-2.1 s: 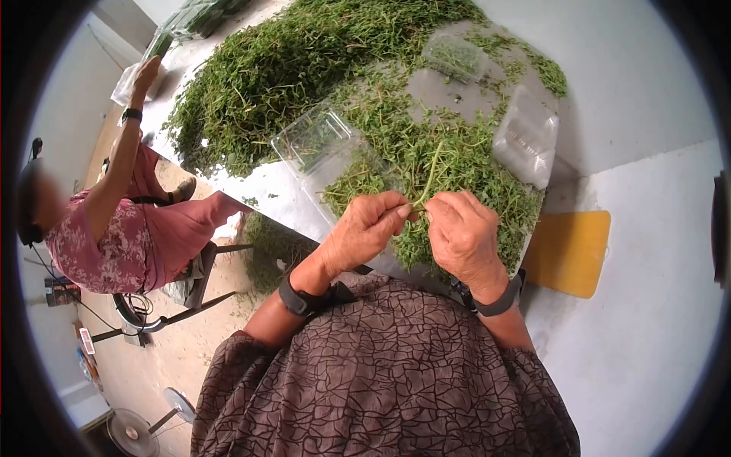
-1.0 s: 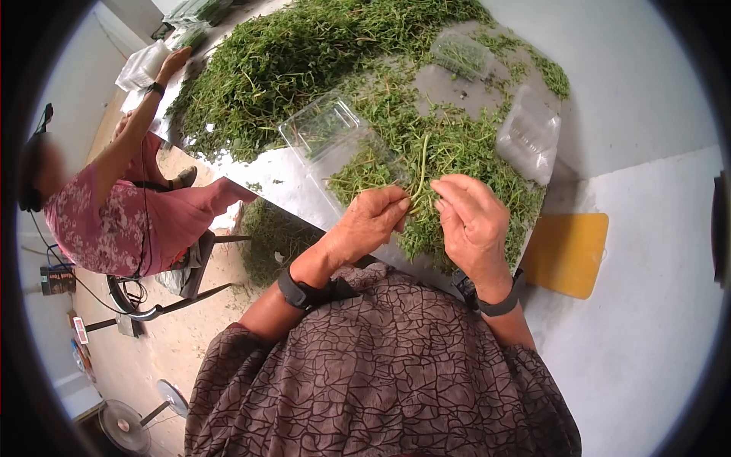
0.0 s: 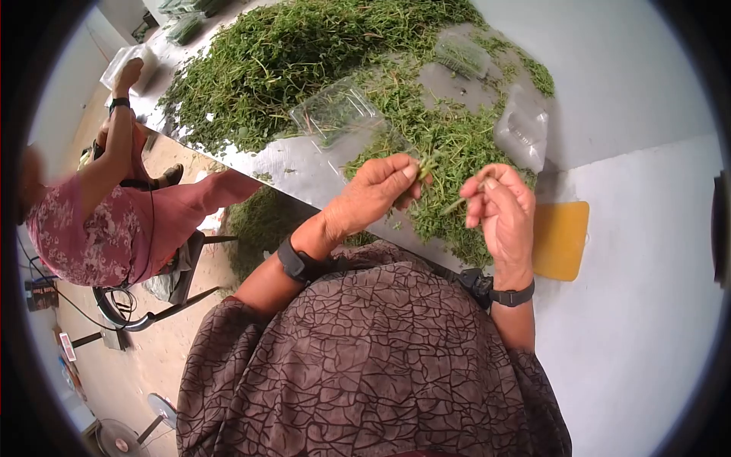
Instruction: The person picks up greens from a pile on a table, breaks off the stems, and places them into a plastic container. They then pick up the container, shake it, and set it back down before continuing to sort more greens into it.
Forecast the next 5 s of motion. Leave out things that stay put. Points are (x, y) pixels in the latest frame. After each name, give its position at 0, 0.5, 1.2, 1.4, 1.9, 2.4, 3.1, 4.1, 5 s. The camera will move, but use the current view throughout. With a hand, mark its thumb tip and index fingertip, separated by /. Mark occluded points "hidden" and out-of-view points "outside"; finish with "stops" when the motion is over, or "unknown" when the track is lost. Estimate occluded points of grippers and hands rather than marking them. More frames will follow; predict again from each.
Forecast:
left hand: (419, 174)/(431, 187) (404, 167)/(415, 171) (351, 139)/(355, 135) (386, 189)/(380, 168) (380, 166)/(372, 149) (361, 180)/(355, 169) (336, 179)/(342, 160) (363, 181)/(352, 182) (371, 195)/(358, 194)
right hand: (492, 177)/(479, 179) (454, 173)/(447, 169) (484, 206)/(476, 207) (479, 209)/(471, 210) (477, 215)/(470, 216) (481, 219)/(476, 220) (476, 223)/(473, 224) (457, 252)/(457, 253) (452, 253)/(452, 252)

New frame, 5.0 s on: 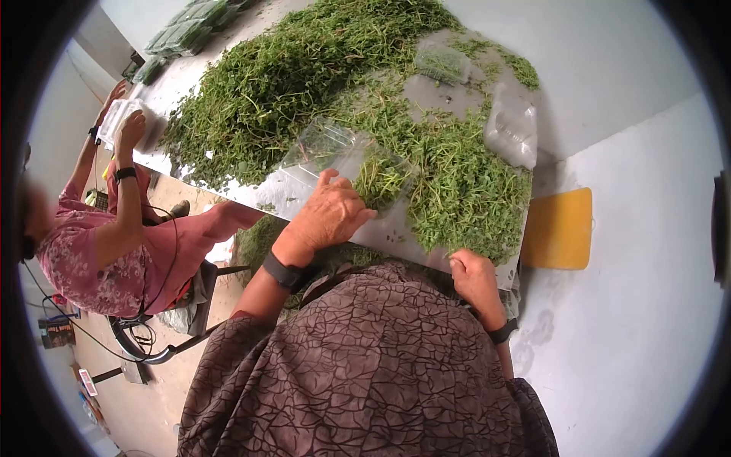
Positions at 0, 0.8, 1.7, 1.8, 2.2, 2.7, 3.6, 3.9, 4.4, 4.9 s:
small leafy green sprig: hidden hidden hidden hidden (450, 184) (470, 146) hidden hidden hidden hidden
left hand: (368, 214)/(356, 214) (400, 189)/(398, 171) (386, 202)/(384, 177) (381, 209)/(380, 183) (378, 211)/(376, 187) (378, 211)/(377, 188) (372, 205)/(376, 172) (385, 204)/(383, 176) (352, 194)/(353, 176) (336, 209)/(341, 189)
right hand: (454, 260)/(454, 259) (458, 254)/(459, 256) (457, 216)/(459, 215) (449, 211)/(453, 208) (444, 202)/(449, 207) (464, 160)/(460, 161) (437, 185)/(440, 174) (427, 205)/(436, 193) (422, 203)/(431, 185) (451, 193)/(452, 190)

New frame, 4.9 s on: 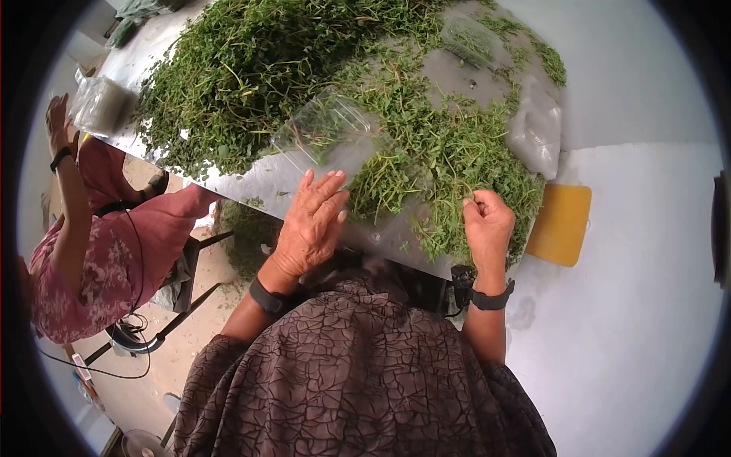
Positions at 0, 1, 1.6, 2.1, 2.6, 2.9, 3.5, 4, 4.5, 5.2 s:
long-stemmed green sprig: (463, 189) (374, 212) (374, 212) (374, 212) (374, 212) (374, 212) (374, 212) (374, 206) (382, 214) (383, 202)
left hand: (338, 215)/(346, 194) (326, 223)/(339, 201) (333, 216)/(344, 187) (353, 219)/(362, 195) (368, 216)/(376, 202) (367, 217)/(377, 201) (358, 218)/(365, 197) (365, 212)/(370, 195) (351, 222)/(365, 203) (365, 227)/(371, 208)
right hand: (468, 203)/(469, 200) (420, 200)/(420, 182) (411, 240)/(412, 221) (415, 232)/(414, 213) (399, 224)/(395, 212) (401, 224)/(396, 211) (409, 232)/(408, 209) (378, 226)/(386, 209) (394, 246)/(401, 225) (396, 217)/(395, 218)

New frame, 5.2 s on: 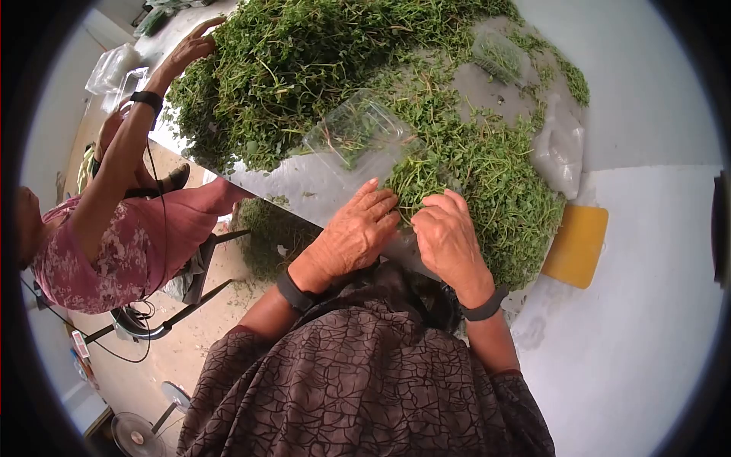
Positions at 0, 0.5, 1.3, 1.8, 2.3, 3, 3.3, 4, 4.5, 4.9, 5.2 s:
left hand: (390, 234)/(397, 215) (388, 234)/(395, 214) (401, 240)/(412, 213) (397, 233)/(404, 210) (411, 245)/(423, 221) (418, 235)/(420, 218) (400, 233)/(406, 214) (371, 236)/(383, 224) (356, 209)/(365, 198) (341, 196)/(346, 180) (330, 194)/(333, 179)
right hand: (422, 226)/(421, 227) (411, 216)/(415, 219) (427, 191)/(423, 171) (459, 205)/(451, 186) (474, 241)/(472, 228) (473, 247)/(473, 233) (494, 244)/(501, 228) (505, 227)/(506, 223) (457, 250)/(460, 249) (509, 198)/(516, 200) (493, 200)/(502, 195)

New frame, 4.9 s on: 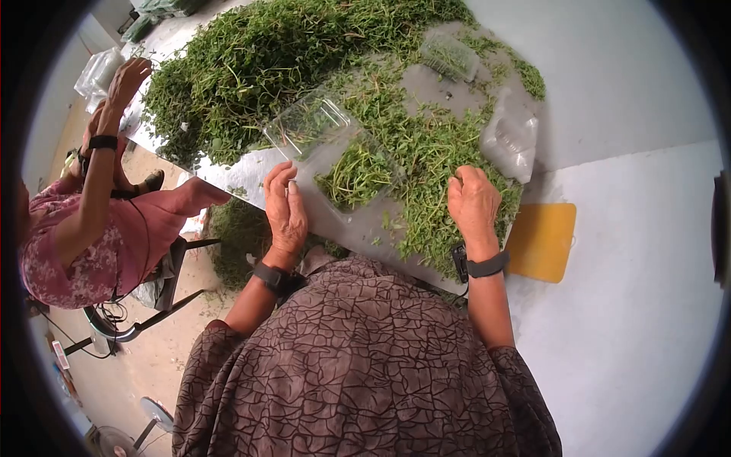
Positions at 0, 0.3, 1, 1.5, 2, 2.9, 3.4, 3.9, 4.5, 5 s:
small leafy green sprig: hidden (449, 167) (450, 171) (389, 176) hidden hidden hidden hidden hidden hidden
small leafy green sprig: hidden hidden hidden hidden hidden hidden (465, 156) (471, 140) (375, 177) hidden
left hand: (291, 182)/(296, 168) (281, 181)/(285, 169) (288, 183)/(292, 176) (287, 182)/(294, 176) (288, 182)/(296, 177) (293, 184)/(297, 181) (295, 184)/(298, 181) (295, 183)/(299, 181) (293, 182)/(298, 182) (310, 194)/(322, 181)
right hand: (455, 180)/(462, 181) (441, 186)/(450, 179) (447, 190)/(449, 183) (402, 187)/(396, 168) (375, 220)/(363, 204) (484, 162)/(484, 158) (464, 164)/(468, 162) (472, 161)/(475, 146) (393, 184)/(390, 168) (413, 203)/(409, 193)

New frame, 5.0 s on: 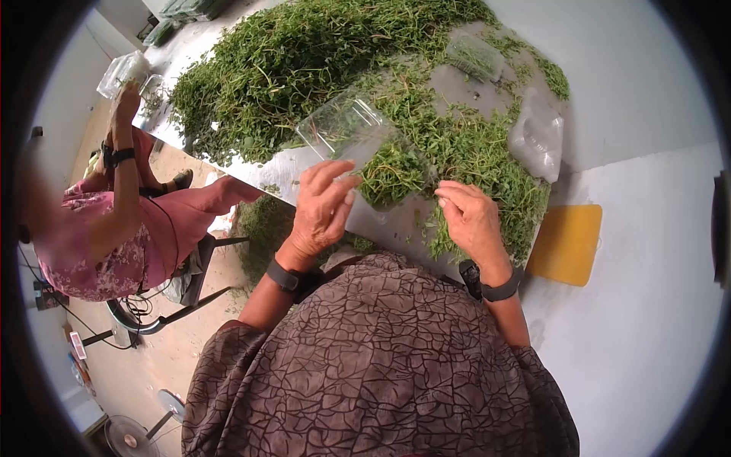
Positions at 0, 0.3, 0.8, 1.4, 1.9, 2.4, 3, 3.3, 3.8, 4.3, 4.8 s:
small leafy green sprig: hidden hidden hidden hidden hidden hidden hidden hidden hidden (509, 159) (508, 137)
left hand: (345, 190)/(356, 178) (390, 223)/(397, 193) (387, 240)/(395, 204) (388, 235)/(391, 205) (382, 243)/(376, 199) (415, 237)/(411, 202) (427, 202)/(417, 183) (419, 197)/(415, 176) (350, 187)/(349, 164) (318, 176)/(315, 159) (325, 178)/(323, 165)
right hand: (445, 201)/(441, 191) (447, 213)/(445, 204) (452, 213)/(451, 209) (457, 218)/(459, 220) (459, 223)/(458, 222) (464, 216)/(456, 213) (461, 216)/(454, 214) (462, 214)/(455, 213) (492, 174)/(503, 156) (508, 161)/(509, 157) (509, 153)/(505, 148)

